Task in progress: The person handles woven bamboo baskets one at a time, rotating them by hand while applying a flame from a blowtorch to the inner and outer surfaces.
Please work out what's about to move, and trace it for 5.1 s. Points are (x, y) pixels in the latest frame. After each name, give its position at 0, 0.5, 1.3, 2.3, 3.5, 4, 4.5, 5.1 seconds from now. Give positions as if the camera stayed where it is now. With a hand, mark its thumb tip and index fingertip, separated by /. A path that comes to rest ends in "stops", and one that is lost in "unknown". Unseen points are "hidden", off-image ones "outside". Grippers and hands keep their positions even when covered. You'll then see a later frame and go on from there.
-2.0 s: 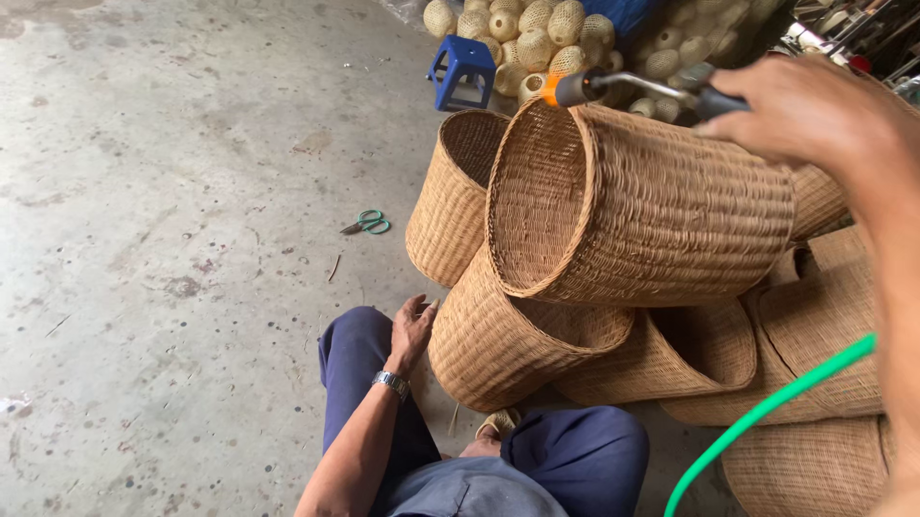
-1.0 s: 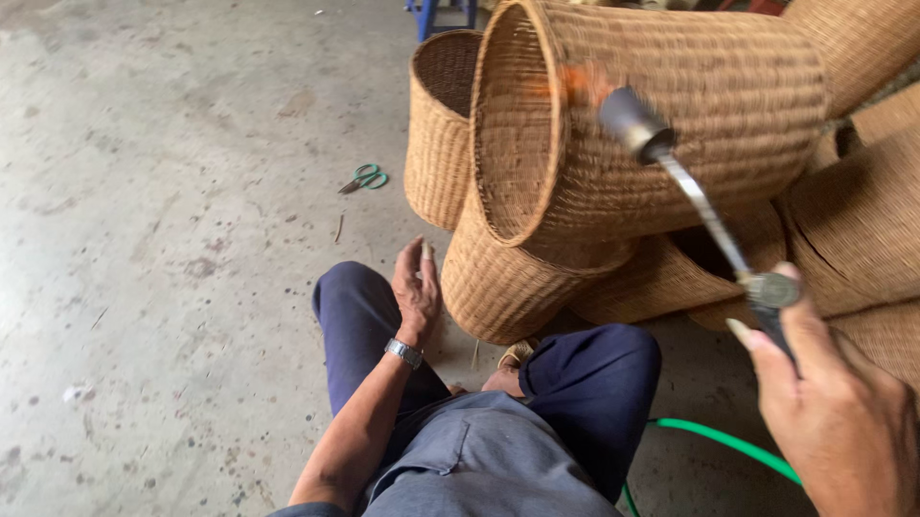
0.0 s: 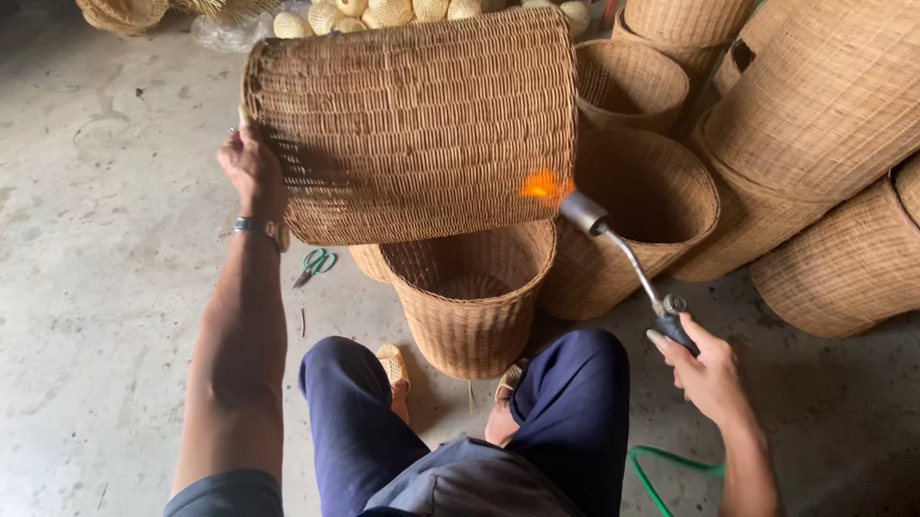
gas blowtorch with green hose: (635, 266) (622, 240) (584, 126) (580, 173) (595, 284) (598, 258) (572, 199) (593, 143)
tall brown woven bamboo basket: (413, 126) (374, 124) (348, 140) (345, 154) (340, 142) (343, 143) (337, 148) (340, 155)
left hand: (241, 118)/(264, 133) (206, 86)/(224, 120) (158, 127)/(179, 163) (146, 154)/(172, 172) (143, 140)/(173, 168) (143, 138)/(172, 159) (139, 144)/(167, 161) (147, 147)/(174, 172)
right hand: (657, 349)/(664, 323) (658, 324)/(650, 310) (609, 189)/(606, 179) (601, 223)/(603, 201) (624, 343)/(621, 341) (621, 324)/(619, 324) (586, 243)/(587, 244) (614, 203)/(613, 187)

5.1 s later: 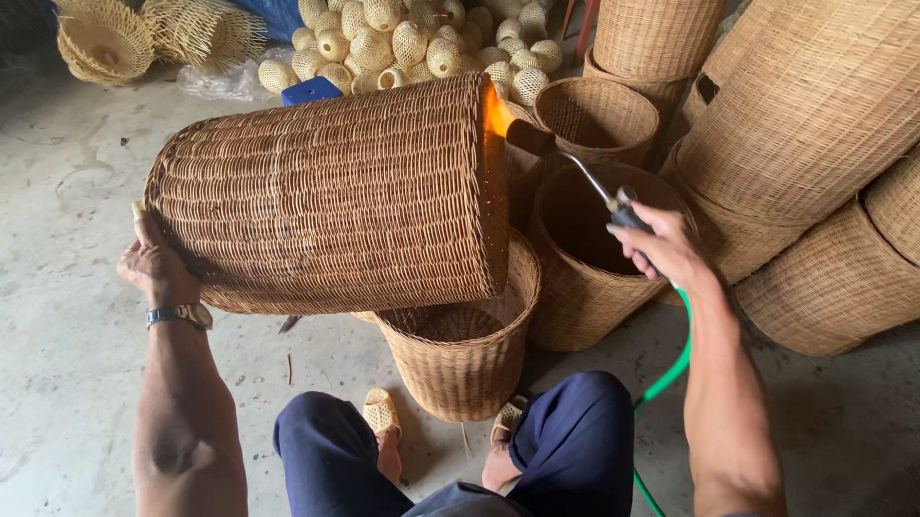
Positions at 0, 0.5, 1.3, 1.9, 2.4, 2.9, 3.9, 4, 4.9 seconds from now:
gas blowtorch with green hose: (589, 175) (586, 285) (586, 262) (586, 222) (605, 160) (601, 220) (601, 310) (599, 291) (623, 202)
right hand: (615, 235)/(613, 218) (617, 330)/(622, 331) (612, 312)/(613, 308) (608, 265)/(604, 259) (652, 225)/(644, 216) (662, 288)/(653, 277) (644, 365)/(635, 351) (636, 338)/(631, 331) (684, 262)/(667, 249)

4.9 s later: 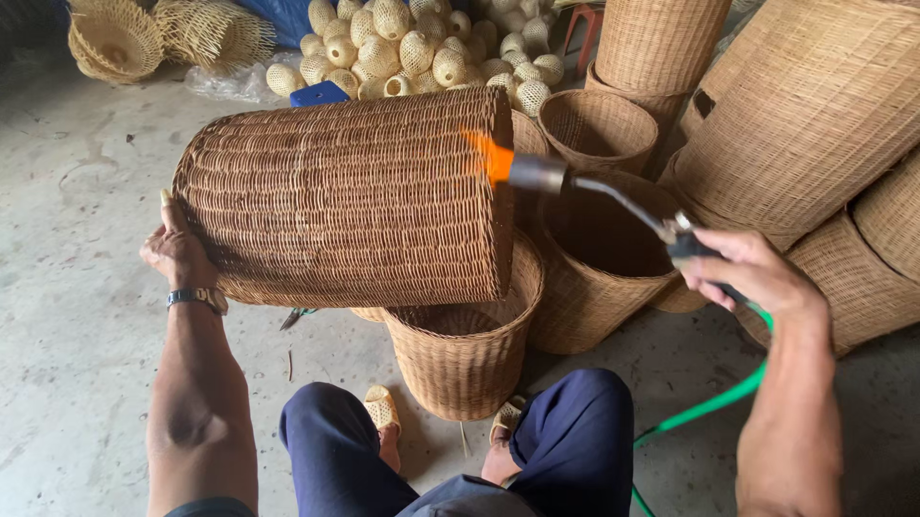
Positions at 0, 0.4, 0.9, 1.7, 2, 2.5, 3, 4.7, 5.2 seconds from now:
gas blowtorch with green hose: (627, 204) (598, 196) (600, 249) (614, 157) (618, 272) (603, 298) (643, 199) hidden hidden
tall brown woven bamboo basket: (345, 201) (347, 198) (344, 199) (349, 200) (347, 195) (349, 197) (362, 199) (62, 442) (126, 333)
left hand: (162, 194)/(189, 221) (160, 195)/(186, 222) (161, 199)/(188, 228) (163, 197)/(192, 224) (165, 193)/(191, 231) (162, 194)/(187, 223) (170, 175)/(196, 211) outside (185, 368)/(115, 358)
right hand: (683, 262)/(667, 250) (621, 239)/(623, 236) (630, 303)/(626, 297) (655, 229)/(646, 219) (686, 348)/(671, 330) (647, 344)/(637, 332) (688, 277)/(677, 260) unknown

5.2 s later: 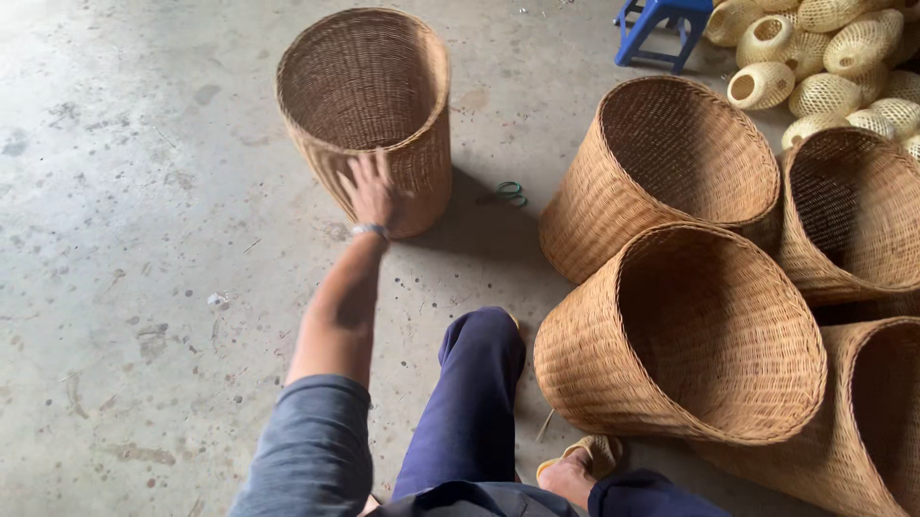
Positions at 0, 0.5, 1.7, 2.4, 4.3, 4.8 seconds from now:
tall brown woven bamboo basket: (371, 122) (392, 151) stops
left hand: (409, 195)/(378, 149) (445, 346)/(435, 337) (598, 433)/(605, 410) (737, 401)/(769, 392) outside outside

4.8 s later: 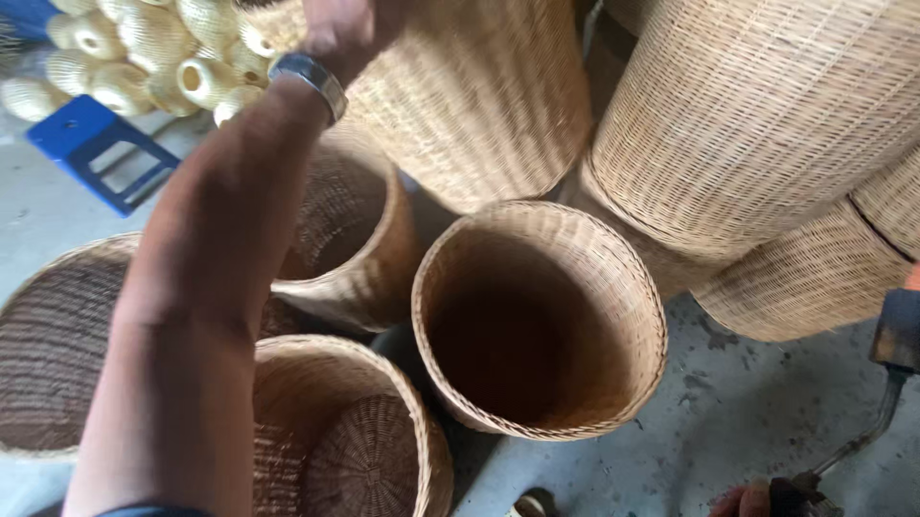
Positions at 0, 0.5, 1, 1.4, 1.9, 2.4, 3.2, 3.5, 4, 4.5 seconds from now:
tall tan woven bamboo basket: (446, 79) (357, 184) (197, 372) (169, 474) (189, 482) (189, 482) (198, 436) outside (265, 399) outside

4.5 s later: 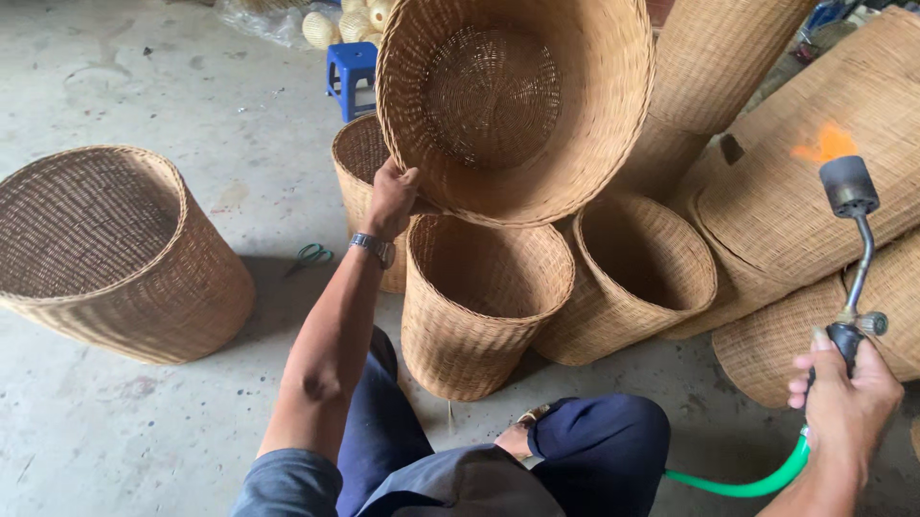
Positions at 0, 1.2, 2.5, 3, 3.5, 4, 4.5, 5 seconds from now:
gas blowtorch with green hose: (862, 266) (631, 160) (720, 287) (700, 186) (571, 157) (615, 217) (484, 112) (447, 113)
tall tan woven bamboo basket: (510, 93) (463, 110) (564, 157) (555, 153) (538, 152) (525, 147) (460, 112) (466, 116)
left hand: (420, 170)/(426, 153) (442, 234)/(434, 244) (443, 183)/(441, 148) (434, 157)/(434, 155) (416, 168)/(424, 158) (413, 192)/(416, 177) (413, 221)/(412, 218) (417, 230)/(418, 230)
right hand: (816, 335)/(809, 345) (641, 234)/(651, 234) (707, 367)/(717, 346) (661, 268)/(662, 261) (566, 242)/(568, 221) (584, 274)/(595, 257) (511, 182)/(514, 164) (481, 175)/(479, 166)

